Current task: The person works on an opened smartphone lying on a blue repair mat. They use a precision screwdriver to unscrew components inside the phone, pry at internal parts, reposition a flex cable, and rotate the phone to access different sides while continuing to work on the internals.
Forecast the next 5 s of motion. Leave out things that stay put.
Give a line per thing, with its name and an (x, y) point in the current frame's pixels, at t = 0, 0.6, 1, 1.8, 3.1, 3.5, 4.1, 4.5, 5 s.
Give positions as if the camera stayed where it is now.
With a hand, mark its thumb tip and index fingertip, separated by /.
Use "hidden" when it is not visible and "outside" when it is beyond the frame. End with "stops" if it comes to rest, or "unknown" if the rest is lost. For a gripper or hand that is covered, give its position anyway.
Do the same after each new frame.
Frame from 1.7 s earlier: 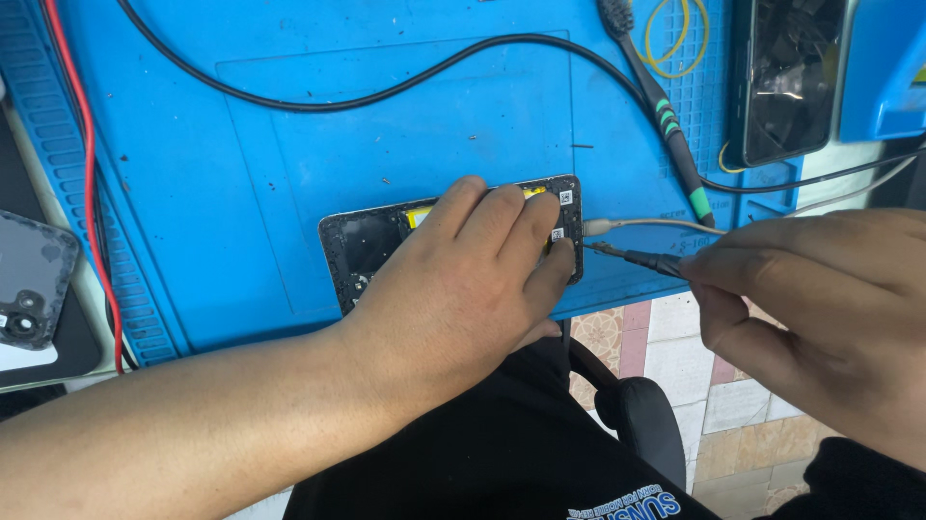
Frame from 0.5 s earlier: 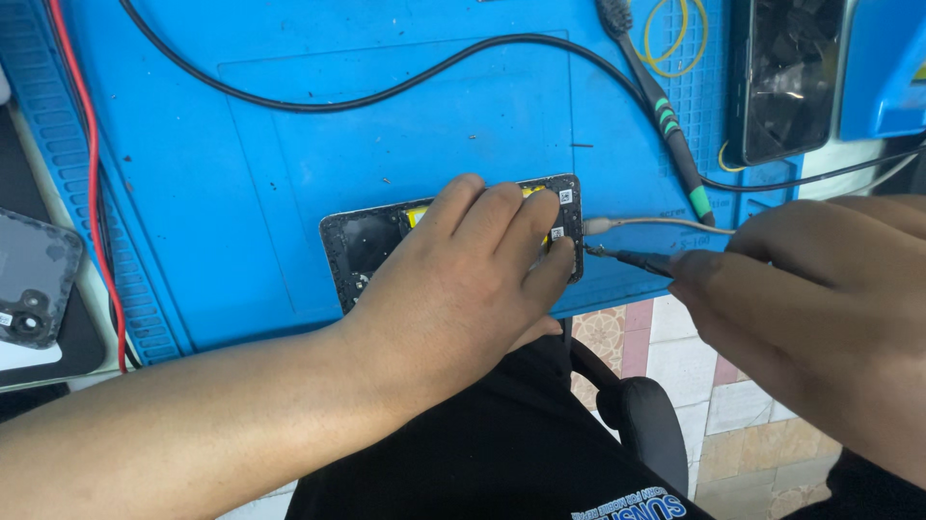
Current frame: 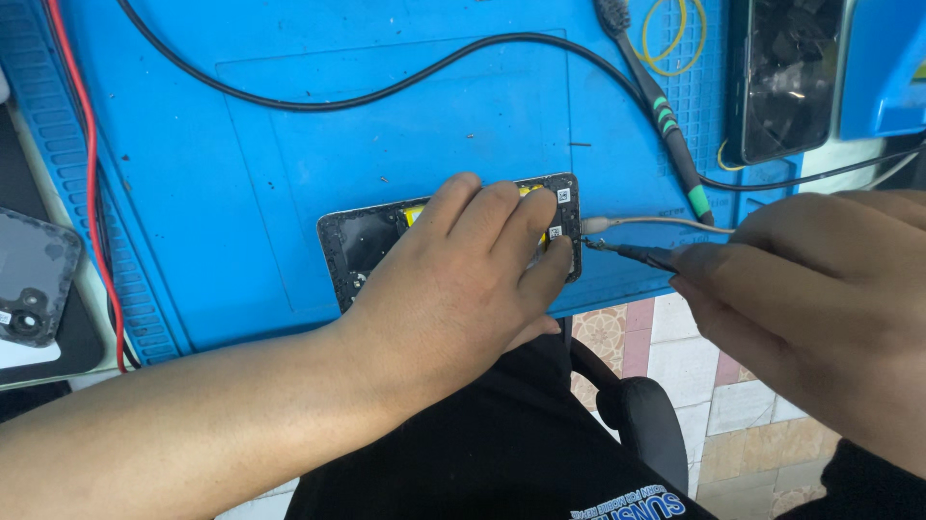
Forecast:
gray precision screwdriver: (666, 260) (687, 261) (654, 267) (679, 272) (751, 243) (750, 272) (717, 244) stops
left hand: (541, 336)/(553, 242) (541, 340)/(551, 245) (538, 335)/(543, 247) (539, 330)/(537, 259) (547, 322)/(551, 229) stops
right hand: (693, 314)/(684, 272) (695, 273)/(702, 245) (667, 257)/(675, 258) (679, 279)/(704, 254) (833, 245)/(779, 229) (720, 271)/(755, 264) (684, 246)/(720, 234) stops

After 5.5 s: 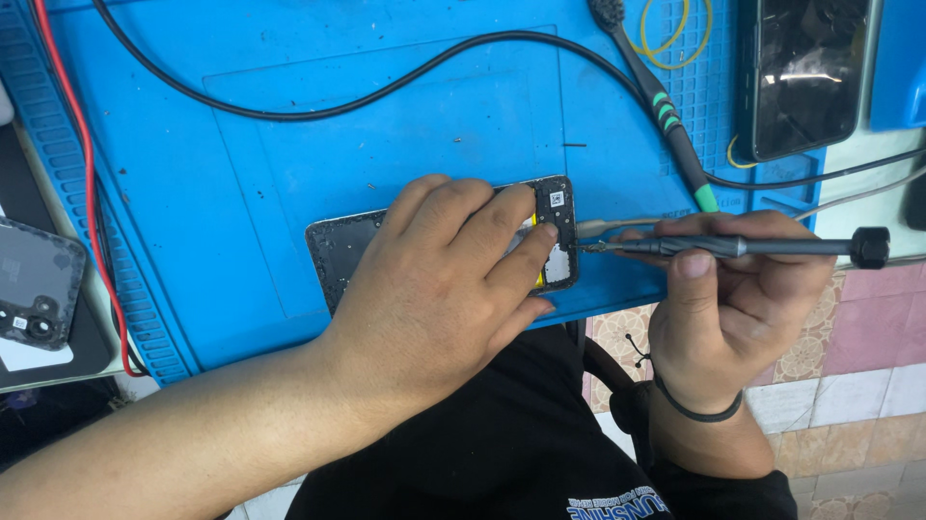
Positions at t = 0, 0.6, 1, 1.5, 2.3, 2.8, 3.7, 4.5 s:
gray precision screwdriver: (734, 247) (733, 245) (730, 245) (730, 246) (730, 244) (744, 232) (747, 231) (657, 326)
right hand: (696, 248)/(738, 236) (695, 245)/(740, 233) (692, 246)/(734, 234) (693, 247)/(733, 235) (692, 244)/(730, 234) (715, 233)/(743, 224) (709, 236)/(734, 224) (606, 303)/(677, 293)

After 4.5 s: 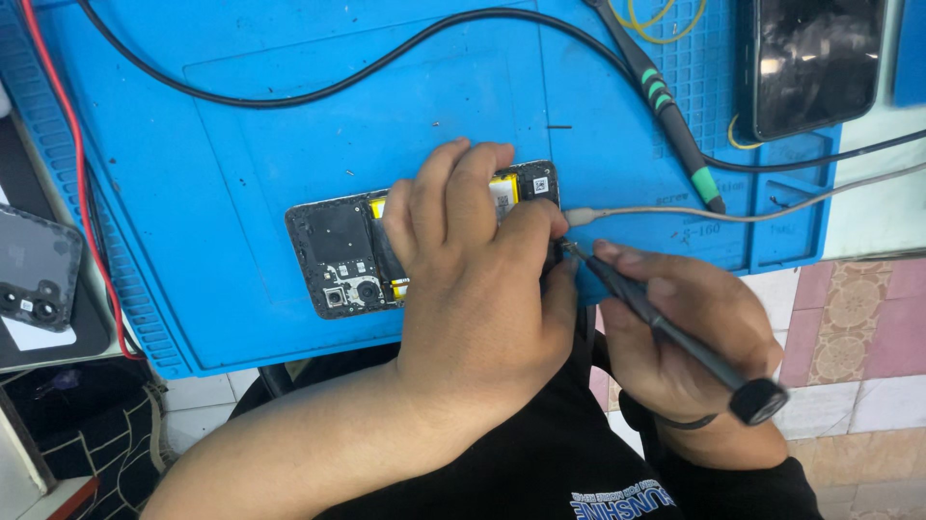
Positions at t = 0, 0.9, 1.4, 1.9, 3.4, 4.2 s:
gray precision screwdriver: (654, 318) (718, 298) (696, 303) (671, 323) (671, 309) (783, 292)
left hand: (555, 269)/(547, 240) (563, 269)/(547, 240) (570, 264)/(550, 235) (571, 262)/(551, 232) (573, 262)/(554, 227) (578, 267)/(624, 212)
right hand: (603, 294)/(674, 283) (685, 297)/(864, 309) (658, 278)/(800, 316) (627, 296)/(736, 337) (678, 325)/(705, 317) (816, 300)/(837, 306)

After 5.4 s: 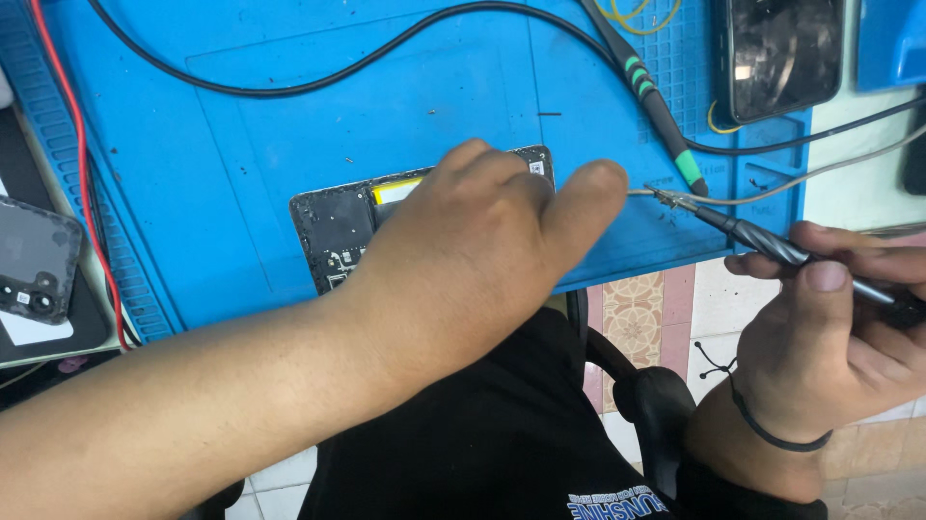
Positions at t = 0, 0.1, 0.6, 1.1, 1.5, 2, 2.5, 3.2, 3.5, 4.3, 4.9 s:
gray precision screwdriver: (796, 256) (792, 256) (687, 284) (685, 281) (673, 267) (656, 222) (735, 239) (699, 210) (696, 206) (702, 214) (657, 237)
left hand: (547, 228)/(584, 186) (556, 233)/(594, 187) (547, 268)/(546, 219) (553, 267)/(550, 226) (550, 271)/(548, 218) (554, 270)/(548, 224) (554, 268)/(550, 231) (558, 273)/(552, 197) (560, 275)/(549, 202) (563, 274)/(551, 208) (559, 273)/(557, 205)
right hand: (831, 271)/(846, 267) (820, 271)/(841, 268) (722, 279)/(752, 283) (715, 277)/(738, 276) (700, 255)/(724, 249) (646, 245)/(680, 159) (738, 258)/(794, 226) (727, 194)/(776, 178) (730, 186)/(766, 179) (732, 196)/(781, 193) (656, 264)/(684, 205)

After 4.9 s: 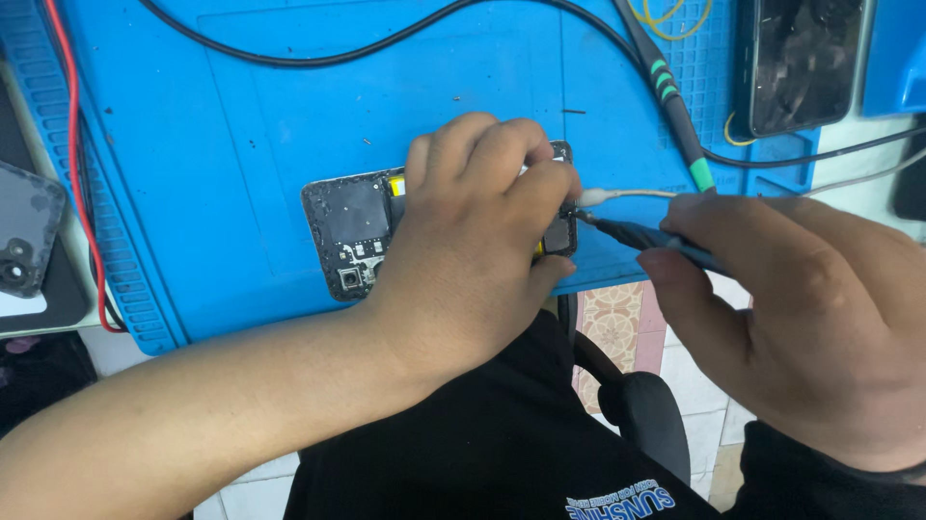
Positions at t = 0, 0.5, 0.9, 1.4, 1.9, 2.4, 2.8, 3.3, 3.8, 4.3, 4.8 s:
gray precision screwdriver: (666, 243) (694, 250) (694, 256) (712, 259) (763, 257) (701, 274) (685, 282) (670, 310) (671, 311) (673, 308) (681, 305)
left hand: (563, 273)/(569, 205) (567, 258)/(574, 219) (569, 265)/(575, 209) (571, 258)/(572, 211) (564, 250)/(571, 221) (566, 251)/(565, 218) (568, 244)/(565, 215) (571, 246)/(562, 212) (572, 255)/(565, 215) (572, 254)/(567, 211) (566, 273)/(565, 208)
right hand: (662, 269)/(695, 213) (691, 264)/(706, 228) (695, 270)/(705, 232) (720, 278)/(742, 233) (773, 281)/(840, 257) (704, 288)/(729, 257) (680, 297)/(719, 276) (681, 331)/(700, 321) (692, 331)/(723, 322) (697, 337)/(744, 326) (708, 323)/(758, 332)

